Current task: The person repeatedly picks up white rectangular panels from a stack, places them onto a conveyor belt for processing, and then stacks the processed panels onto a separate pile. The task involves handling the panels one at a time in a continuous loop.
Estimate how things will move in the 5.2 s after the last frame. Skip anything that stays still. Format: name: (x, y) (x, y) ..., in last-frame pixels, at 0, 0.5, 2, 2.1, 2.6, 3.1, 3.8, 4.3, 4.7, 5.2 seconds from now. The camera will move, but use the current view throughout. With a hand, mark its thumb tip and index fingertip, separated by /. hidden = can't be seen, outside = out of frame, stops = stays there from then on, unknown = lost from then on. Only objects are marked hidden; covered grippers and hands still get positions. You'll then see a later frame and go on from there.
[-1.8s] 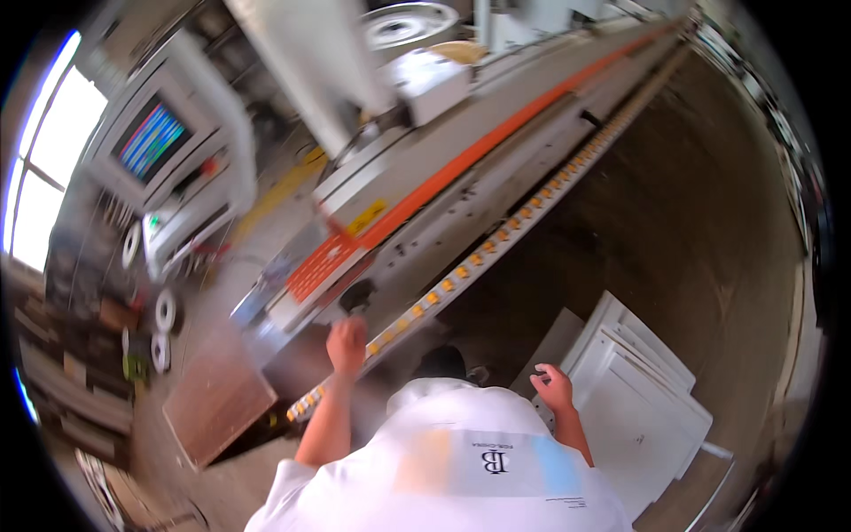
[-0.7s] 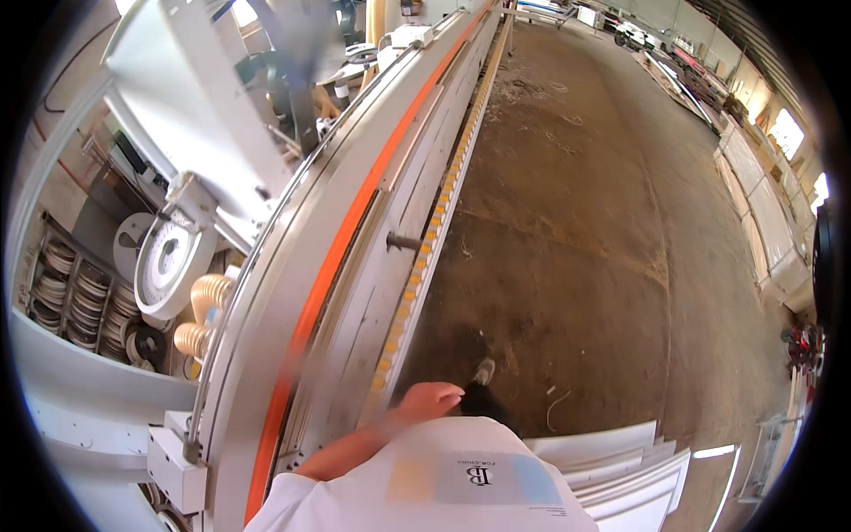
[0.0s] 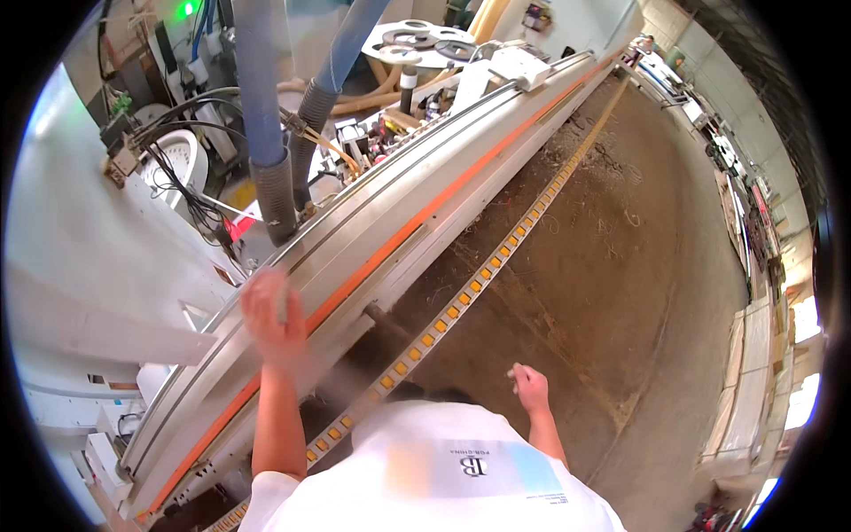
left hand: (292, 293)/(284, 275) (278, 281)/(272, 276) unknown
right hand: (516, 371)/(511, 379) (492, 167)/(491, 157) (473, 137)/(474, 114) (481, 139)/(481, 116) (501, 132)/(488, 121) (495, 131)/(490, 120) (484, 136)/(486, 113) (496, 131)/(486, 118) (495, 125)/(486, 117) (493, 124)/(483, 118)

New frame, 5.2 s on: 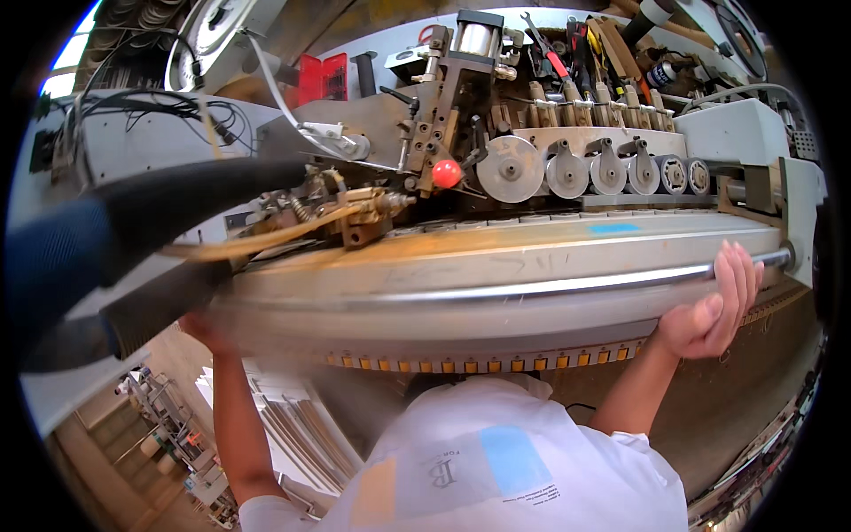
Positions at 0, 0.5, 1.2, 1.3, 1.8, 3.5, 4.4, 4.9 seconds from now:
narrow white panel: hidden (256, 449) (256, 449) (256, 449) (256, 449) (233, 426) (206, 375) (169, 331)
left hand: (196, 303)/(187, 283) (291, 345)/(269, 334) (328, 414)/(330, 408) (328, 398)/(332, 392) (267, 393)/(271, 389) (221, 385)/(221, 379) (173, 336)/(175, 336) (151, 300)/(158, 300)
right hand: (719, 298)/(724, 252) (460, 386)/(467, 361) (268, 355)/(272, 349) (258, 350)/(262, 343) (209, 341)/(211, 334) (144, 421)/(147, 421) (240, 403)/(244, 397) (193, 365)/(196, 361)

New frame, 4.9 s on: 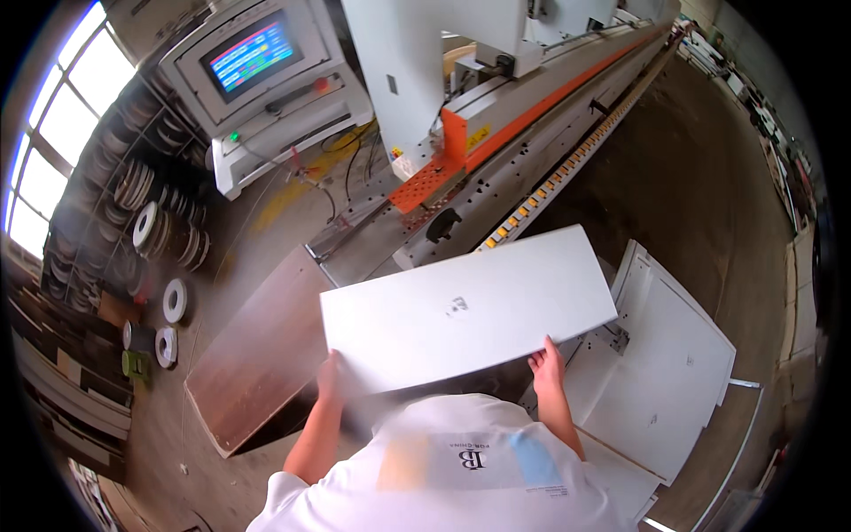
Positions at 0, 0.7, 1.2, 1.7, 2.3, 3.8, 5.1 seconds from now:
narrow white panel: (465, 311) (354, 296) (379, 276) (409, 247) (476, 207) (589, 127) (589, 127)
wide white panel: (675, 354) (675, 354) (675, 354) (675, 354) (675, 354) (668, 367) (517, 339)
left hand: (335, 352)/(345, 358) (310, 409)/(287, 382) (335, 395)/(308, 369) (371, 360)/(346, 332) (415, 327)/(408, 303) (490, 365)/(488, 358) (379, 354)/(386, 366)
right hand: (547, 338)/(541, 339) (432, 301)/(435, 297) (462, 274)/(460, 273) (480, 294)/(478, 292) (547, 392)/(541, 391) (604, 385)/(595, 374) (570, 396)/(556, 393)

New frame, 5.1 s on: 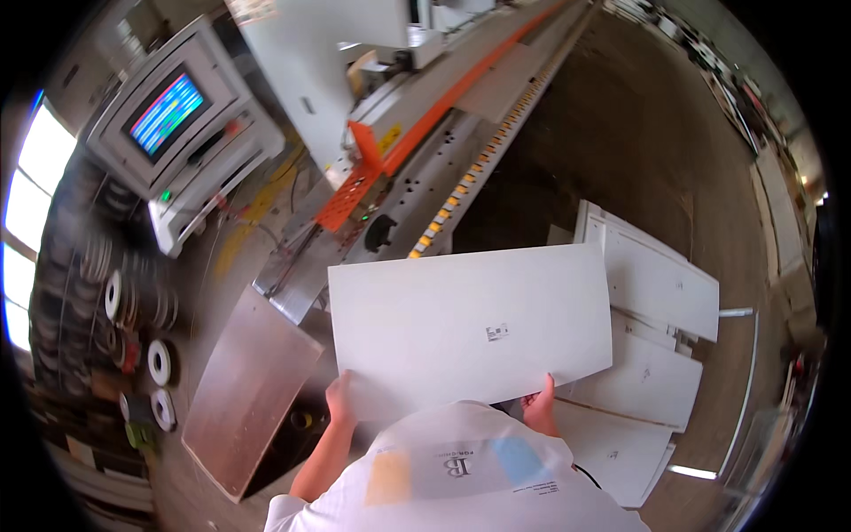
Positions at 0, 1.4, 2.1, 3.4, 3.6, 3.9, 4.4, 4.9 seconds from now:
wide white panel: (479, 329) (330, 321) (356, 275) (526, 87) stops
narrow white panel: (642, 375) (642, 375) (642, 375) (642, 375) (634, 373) (635, 375) (636, 371) (622, 376)
left hand: (345, 374)/(356, 383) (293, 430)/(305, 426) (321, 375)/(337, 370) (385, 384)/(386, 384) (373, 403)/(373, 401) (378, 406)/(377, 405) (410, 389)/(407, 388) (437, 368)/(436, 365)
right hand: (549, 373)/(535, 373) (397, 323)/(411, 314) (450, 298)/(458, 293) (533, 425)/(534, 432) (554, 398)/(560, 414) (559, 390)/(570, 414) (570, 410)/(562, 414) (553, 416)/(538, 420)

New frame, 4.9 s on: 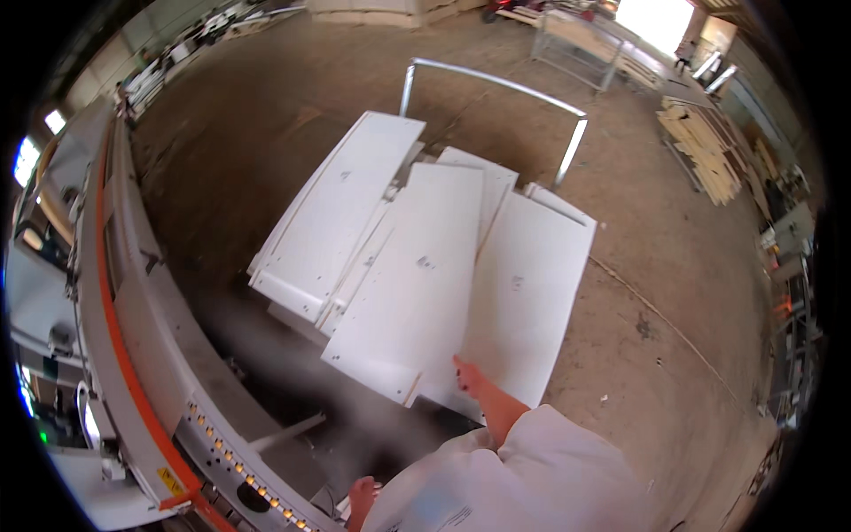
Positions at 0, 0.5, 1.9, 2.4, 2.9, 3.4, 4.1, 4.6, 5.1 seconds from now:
narrow white panel: (420, 273) (398, 336) outside outside outside outside (256, 514) (136, 408) (136, 408)
long grooved white panel with drilled holes: (356, 348) (356, 348) (356, 348) (356, 348) (356, 348) (356, 348) (356, 348) (356, 348) (417, 285)
left hand: (374, 482)/(373, 479) (388, 443)/(387, 436) outside outside outside outside outside (390, 433)/(395, 433) (396, 382)/(394, 383)
right hand: (453, 356)/(454, 372) (423, 427)/(425, 441) (313, 505)/(322, 505) outside/(320, 528) (320, 528)/(317, 521) (285, 504)/(284, 496) (459, 389)/(459, 384) (477, 407)/(478, 404) (532, 398)/(533, 399)

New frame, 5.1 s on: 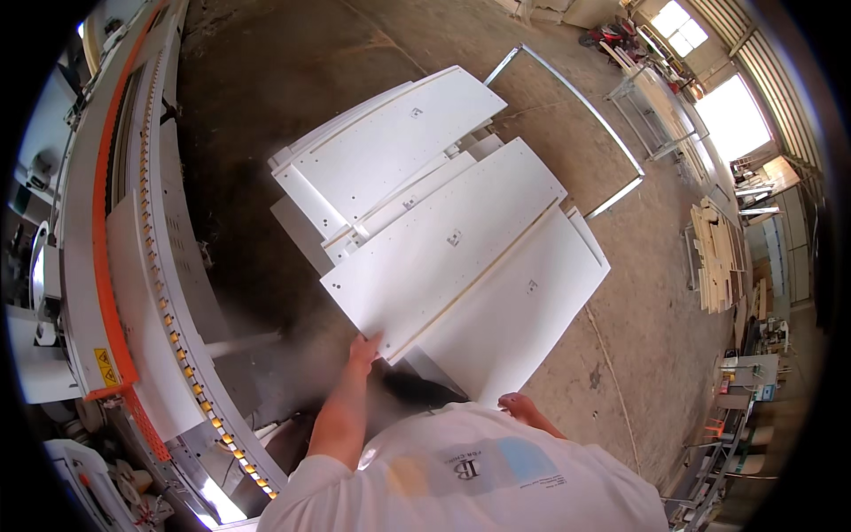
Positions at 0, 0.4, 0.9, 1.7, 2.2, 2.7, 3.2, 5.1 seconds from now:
long grooved white panel with drilled holes: (449, 247) (421, 280) (371, 352) (296, 477) (281, 521) (278, 518) (275, 516) (182, 413)
left hand: (381, 333)/(376, 333) (347, 384)/(343, 382) (289, 460)/(301, 458) outside outside outside outside (369, 514)/(368, 513)
right hand: (500, 399)/(499, 400) (477, 345)/(474, 349) (470, 311)/(454, 318) (330, 393)/(335, 397) (279, 464)/(297, 457) (269, 463)/(285, 461) (287, 485)/(282, 467) (448, 421)/(450, 409)

